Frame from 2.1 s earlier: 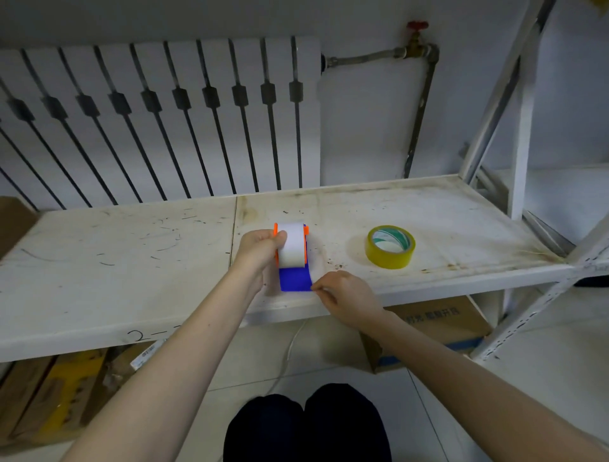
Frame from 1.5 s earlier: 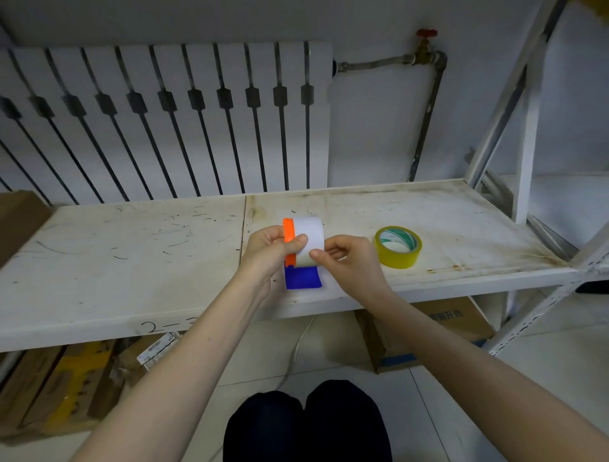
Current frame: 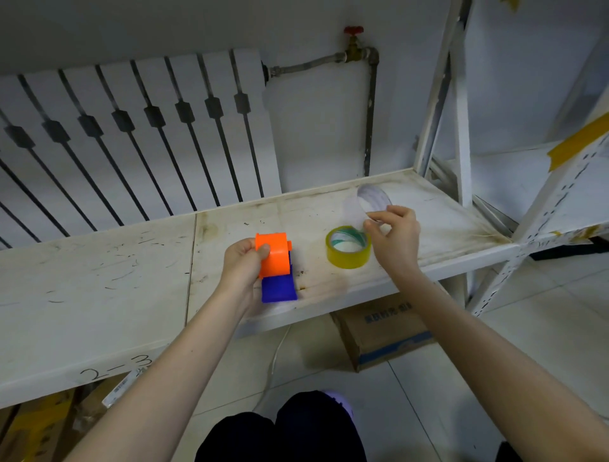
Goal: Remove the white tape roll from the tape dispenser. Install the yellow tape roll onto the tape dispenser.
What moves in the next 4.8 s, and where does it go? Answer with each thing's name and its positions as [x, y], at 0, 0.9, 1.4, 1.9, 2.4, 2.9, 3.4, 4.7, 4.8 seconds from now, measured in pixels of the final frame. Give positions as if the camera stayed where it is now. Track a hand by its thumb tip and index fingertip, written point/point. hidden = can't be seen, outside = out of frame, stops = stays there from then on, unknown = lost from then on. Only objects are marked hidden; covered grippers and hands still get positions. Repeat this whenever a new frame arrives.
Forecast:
orange and blue tape dispenser: [276, 266] [264, 263] [260, 273] [257, 252] [251, 259] [252, 258] [267, 264] [268, 282] [268, 283]
white tape roll: [368, 207] [407, 233] stops
yellow tape roll: [348, 247] [348, 245] [327, 243] [280, 246] [264, 254] [252, 261] [267, 272] [260, 289] [259, 291]
left hand: [266, 244]/[271, 243] [254, 248]/[253, 245] [249, 258]/[250, 252] [254, 255]/[254, 247] [246, 256]/[258, 258] [256, 266]/[254, 261] [267, 297]/[267, 274] [248, 313]/[256, 298] [246, 316]/[257, 298]
right hand: [369, 220]/[369, 216] [340, 253]/[345, 239] [333, 247]/[329, 250] [294, 246]/[285, 256] [271, 263]/[272, 233] [267, 270]/[263, 238] [267, 264]/[272, 249] [283, 265]/[284, 254] [261, 275]/[267, 250]

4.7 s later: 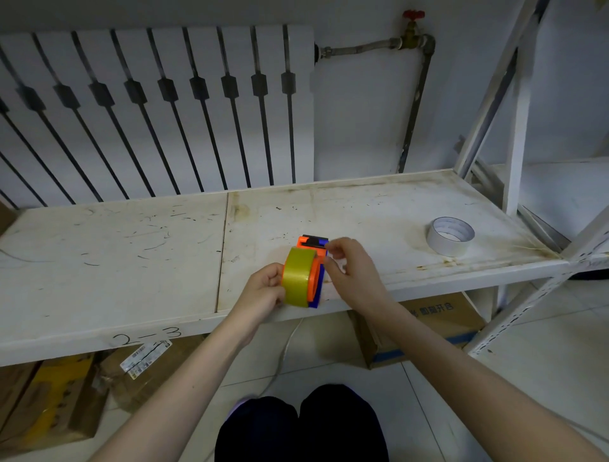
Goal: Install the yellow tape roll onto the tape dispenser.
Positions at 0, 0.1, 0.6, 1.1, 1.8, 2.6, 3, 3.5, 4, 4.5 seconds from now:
left hand: [286, 300]/[295, 286] [283, 302]/[295, 286] [292, 262]/[297, 271] [292, 266]/[299, 270] [290, 269]/[297, 266] [300, 258]/[311, 261] [292, 268]/[293, 267] [295, 270]/[304, 270] [292, 255]/[295, 263] [291, 263]/[301, 265]
right hand: [325, 255]/[326, 244] [303, 262]/[308, 238] [292, 300]/[293, 259] [294, 302]/[300, 255] [291, 310]/[301, 246] [296, 313]/[297, 250] [294, 300]/[301, 245] [296, 288]/[295, 248] [296, 287]/[296, 241] [293, 275]/[301, 235]

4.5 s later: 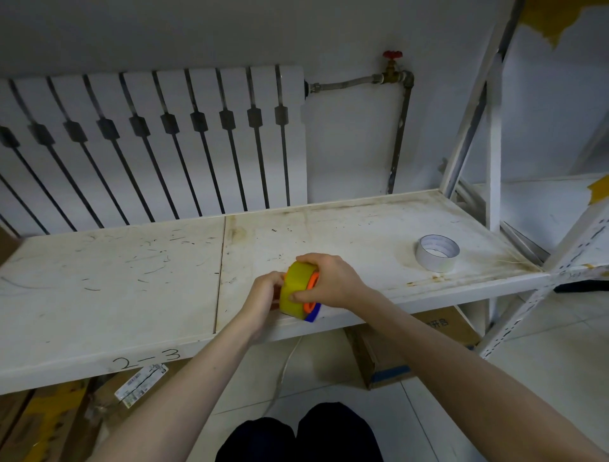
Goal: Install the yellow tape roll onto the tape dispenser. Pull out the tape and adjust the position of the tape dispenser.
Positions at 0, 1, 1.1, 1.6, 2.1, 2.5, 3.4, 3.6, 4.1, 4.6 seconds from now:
orange and blue tape dispenser: [303, 289] [302, 285] [303, 286] [303, 290] [299, 291] [301, 287] [292, 302] [292, 303] [294, 300] [278, 301]
yellow tape roll: [299, 290] [295, 298] [296, 299] [297, 296] [297, 297] [299, 287] [273, 292] [276, 291] [281, 288] [261, 289]
left hand: [286, 282]/[296, 284] [280, 296]/[295, 294] [280, 294]/[293, 295] [277, 310]/[306, 295] [297, 310]/[306, 297] [312, 296]/[299, 273] [268, 310]/[265, 278] [295, 296]/[283, 261] [299, 297]/[286, 273] [286, 296]/[274, 270]
right hand: [289, 294]/[295, 255] [301, 280]/[300, 291] [301, 282]/[297, 287] [302, 295]/[299, 291] [310, 294]/[307, 290] [315, 255]/[309, 262] [332, 242]/[348, 246] [337, 251]/[350, 246] [314, 220]/[328, 195] [354, 245]/[371, 227]

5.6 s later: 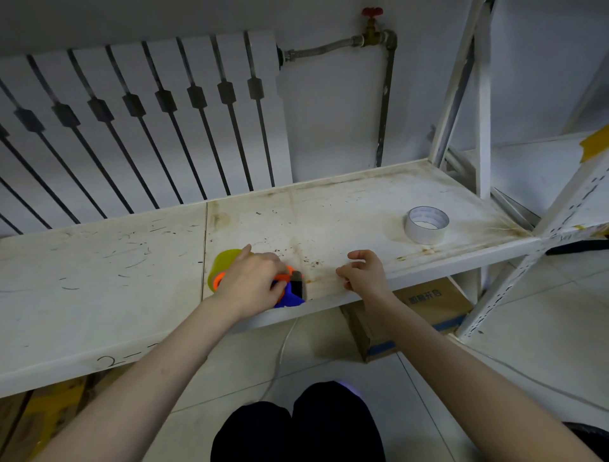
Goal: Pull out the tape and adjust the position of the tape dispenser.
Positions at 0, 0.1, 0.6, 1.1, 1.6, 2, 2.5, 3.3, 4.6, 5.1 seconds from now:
orange and blue tape dispenser: [264, 284] [263, 285] [262, 286] [262, 287] [261, 287] [261, 287] [262, 285] [263, 284] [267, 284] [275, 272]
left hand: [282, 279]/[287, 277] [284, 284]/[289, 276] [287, 298]/[286, 283] [289, 296]/[279, 288] [289, 293]/[282, 288] [281, 277]/[287, 274] [280, 274]/[282, 274] [282, 272]/[282, 269] [298, 297]/[291, 270] [307, 278]/[293, 250]
right hand: [338, 269]/[348, 256] [338, 271]/[347, 258] [336, 284]/[339, 269] [334, 292]/[332, 278] [337, 282]/[342, 275] [338, 278]/[344, 272] [337, 278]/[343, 273] [336, 268]/[332, 256] [348, 273]/[346, 263] [323, 254]/[312, 238]

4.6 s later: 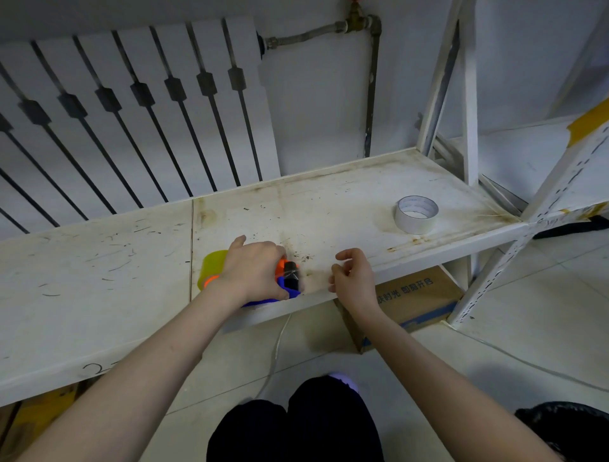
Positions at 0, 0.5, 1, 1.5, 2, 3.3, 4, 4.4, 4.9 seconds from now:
orange and blue tape dispenser: [256, 281] [263, 268] [261, 265] [260, 265] [263, 269] [278, 264] stops
yellow tape roll: [218, 272] [217, 273] [215, 274] [211, 277] [217, 277] [248, 256] stops
left hand: [289, 292]/[280, 266] [296, 273]/[281, 245] [293, 273]/[278, 241] [293, 269]/[274, 239] [299, 263]/[279, 235] [285, 268]/[287, 266] [285, 269]/[296, 245] [290, 270]/[293, 257] [321, 272]/[300, 253]
right hand: [338, 266]/[336, 256] [311, 249]/[299, 232] [336, 219]/[329, 211] [317, 208]/[313, 202] [323, 211]/[319, 198] [354, 247]/[349, 238] [349, 233]/[344, 231] [348, 228]/[346, 222] [354, 233]/[349, 226]

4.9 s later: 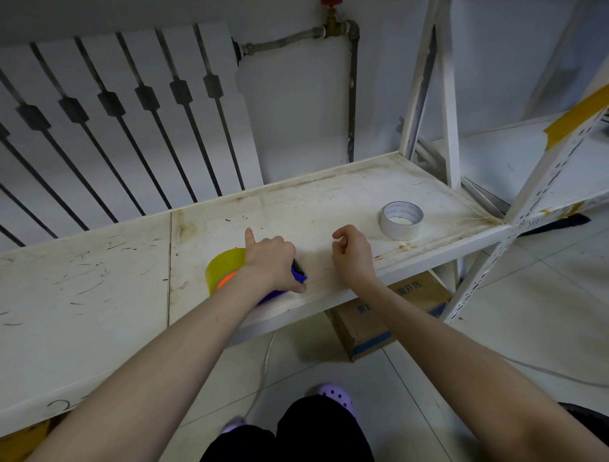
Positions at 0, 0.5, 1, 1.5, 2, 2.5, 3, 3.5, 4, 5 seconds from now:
yellow tape roll: [227, 272] [221, 290] [207, 296] [232, 315] [246, 313] [256, 307] [261, 308] [266, 307] [255, 303] [262, 296]
left hand: [307, 286]/[285, 266] [295, 276]/[277, 244] [291, 281]/[270, 246] [281, 283]/[254, 247] [271, 287]/[245, 249] [267, 284]/[240, 247] [260, 288]/[240, 244] [255, 285]/[239, 245] [259, 266]/[233, 238] [243, 238]/[231, 246]
right hand: [340, 243]/[335, 236] [337, 221]/[335, 211] [324, 213]/[319, 204] [315, 223]/[323, 206] [299, 239]/[307, 223] [282, 247]/[293, 234] [276, 246]/[288, 233] [285, 251]/[291, 245] [253, 269]/[252, 230] [246, 342]/[270, 235]

